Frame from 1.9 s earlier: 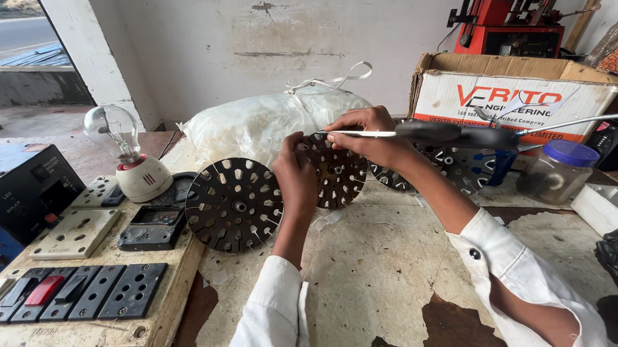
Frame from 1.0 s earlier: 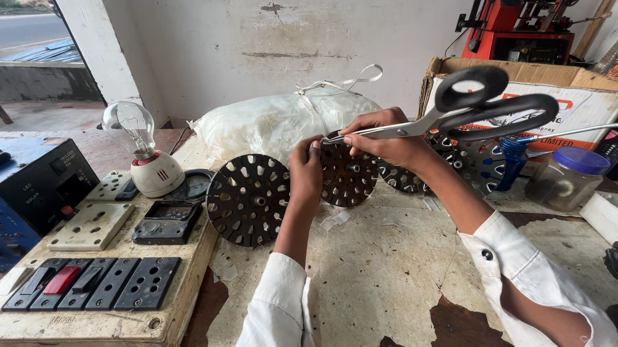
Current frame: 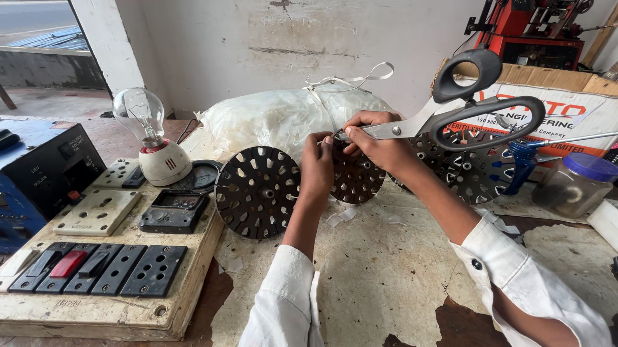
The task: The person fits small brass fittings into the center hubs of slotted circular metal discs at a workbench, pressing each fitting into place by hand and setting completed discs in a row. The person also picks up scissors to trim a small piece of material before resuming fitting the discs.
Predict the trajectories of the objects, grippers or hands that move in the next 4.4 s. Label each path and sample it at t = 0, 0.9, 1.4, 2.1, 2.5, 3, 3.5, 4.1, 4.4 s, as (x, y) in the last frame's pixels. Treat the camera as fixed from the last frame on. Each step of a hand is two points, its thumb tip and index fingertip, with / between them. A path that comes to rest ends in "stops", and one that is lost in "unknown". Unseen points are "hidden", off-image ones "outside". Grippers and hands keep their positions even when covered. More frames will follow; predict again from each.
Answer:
black-handled scissors: (415, 125) (419, 112) (409, 190) stops
small white insulation paper piece: hidden hidden hidden (366, 185) (347, 146) (340, 136) (338, 142) (339, 146) (340, 147)
left hand: (327, 137)/(331, 138) (329, 139)/(338, 137) (329, 141)/(341, 142) (328, 141)/(340, 142) (323, 141)/(318, 131) (336, 138)/(342, 133) (332, 140)/(333, 145) stops
right hand: (348, 128)/(345, 131) (404, 172)/(406, 178) (413, 187)/(425, 186) (372, 187)/(369, 189) (351, 142)/(352, 137) (347, 135)/(346, 127) (345, 152)/(334, 130) (344, 156)/(339, 138) (342, 154)/(337, 140)

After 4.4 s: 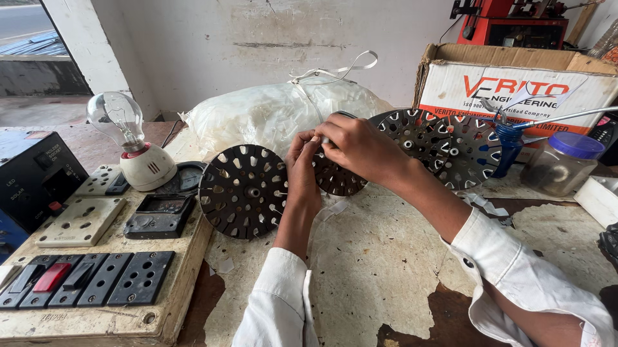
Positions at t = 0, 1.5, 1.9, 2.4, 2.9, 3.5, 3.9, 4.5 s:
small white insulation paper piece: (323, 141) (315, 143) (315, 141) (317, 147) stops
left hand: (316, 138)/(320, 136) (308, 145)/(317, 145) (308, 145)/(315, 146) (302, 139)/(313, 145) (328, 143)/(316, 145) (324, 140)/(316, 145) (320, 143)/(314, 146) (327, 146)/(319, 143)
right hand: (325, 147)/(319, 133) (317, 149)/(312, 134) (313, 150)/(316, 130) (321, 152)/(322, 136) (329, 158)/(308, 131) (332, 159)/(314, 132) (328, 166)/(312, 133) (336, 160)/(313, 131)

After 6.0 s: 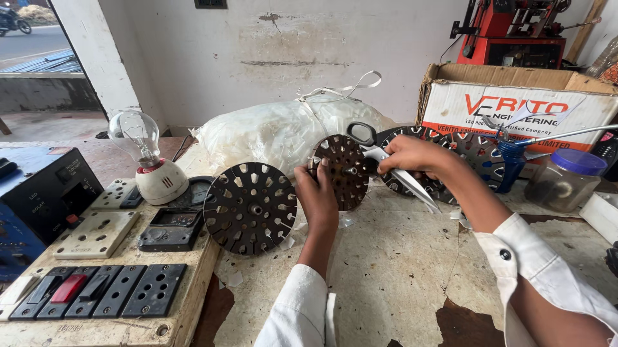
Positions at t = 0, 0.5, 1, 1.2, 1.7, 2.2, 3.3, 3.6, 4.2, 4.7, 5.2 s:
black-handled scissors: (381, 157) (409, 92) (406, 93) (404, 96) (401, 103) (385, 119) (397, 139) (398, 135) (392, 136) (391, 137) (398, 140)
left hand: (323, 161)/(317, 169) (329, 161)/(325, 159) (326, 160)/(316, 148) (327, 162)/(317, 151) (326, 161)/(319, 152) (328, 162)/(317, 146) (326, 163)/(315, 145) (327, 163)/(316, 146) (326, 163)/(319, 151) stops
right hand: (382, 168)/(392, 169) (378, 105)/(377, 105) (369, 115)/(369, 113) (369, 119)/(369, 114) (362, 129)/(363, 122) (347, 132)/(346, 134) (350, 140)/(343, 142) (349, 141)/(342, 139) (344, 149)/(334, 146) (344, 152)/(333, 147) (346, 147)/(337, 145)

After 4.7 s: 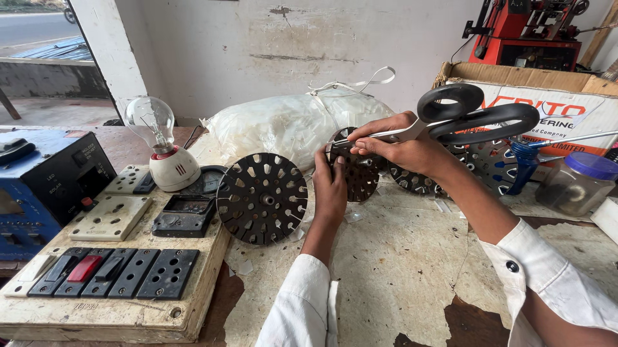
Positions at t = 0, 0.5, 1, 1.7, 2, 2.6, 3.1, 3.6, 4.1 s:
black-handled scissors: (413, 130) (439, 127) (434, 129) (448, 125) (446, 126) (428, 135) (433, 127) (453, 118) (444, 139)
right hand: (361, 144)/(350, 139) (363, 140)/(353, 138) (369, 132)/(358, 133) (365, 131)/(355, 128) (369, 129)/(360, 125) (357, 137)/(348, 133) (360, 130)/(349, 129) (369, 125)/(361, 126) (408, 175)/(409, 176)

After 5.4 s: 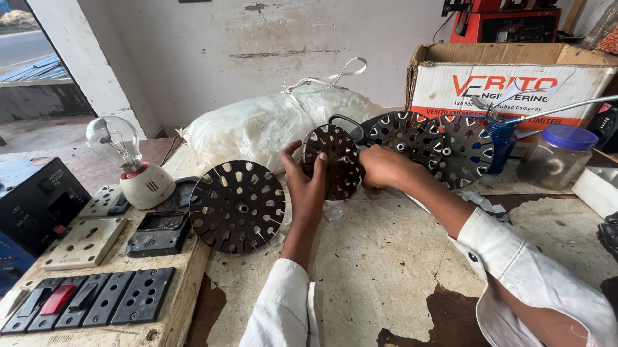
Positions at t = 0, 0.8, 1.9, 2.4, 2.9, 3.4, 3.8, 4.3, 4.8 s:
rusty brown slotted metal disc: (333, 163) (334, 169) (324, 175) (323, 178) (323, 175) stops
small white insulation paper piece: hidden (331, 139) hidden hidden (302, 152) (302, 153) hidden hidden hidden
left hand: (321, 155)/(302, 145) (299, 148)/(308, 149) (291, 153)/(300, 163) (292, 152)/(300, 165) (291, 152)/(298, 163) (311, 149)/(301, 152) (311, 150)/(311, 150) (306, 149)/(309, 151) (314, 154)/(305, 148)
right hand: (376, 192)/(377, 186) (333, 146)/(328, 139) (304, 152)/(304, 150) (302, 156)/(305, 152) (304, 154)/(300, 147) (308, 189)/(289, 134) (312, 187)/(296, 136) stops

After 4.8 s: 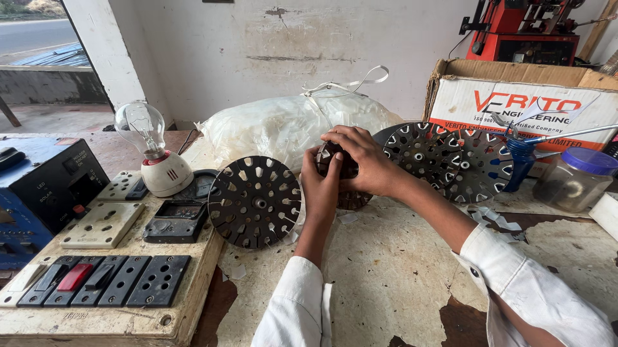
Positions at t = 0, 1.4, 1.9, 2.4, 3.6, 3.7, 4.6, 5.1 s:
left hand: (337, 155)/(328, 148) (303, 146)/(321, 143) (320, 147)/(328, 143) (315, 146)/(327, 140) (338, 152)/(342, 149) (333, 148)/(340, 144) (331, 149)/(335, 145) (301, 150)/(321, 147)
right hand: (332, 187)/(322, 135) (335, 190)/(324, 138) (339, 191)/(339, 184) (344, 209)/(334, 210) (344, 153)/(345, 155) (345, 149)/(341, 152) (340, 167)/(329, 143) (342, 154)/(342, 146)

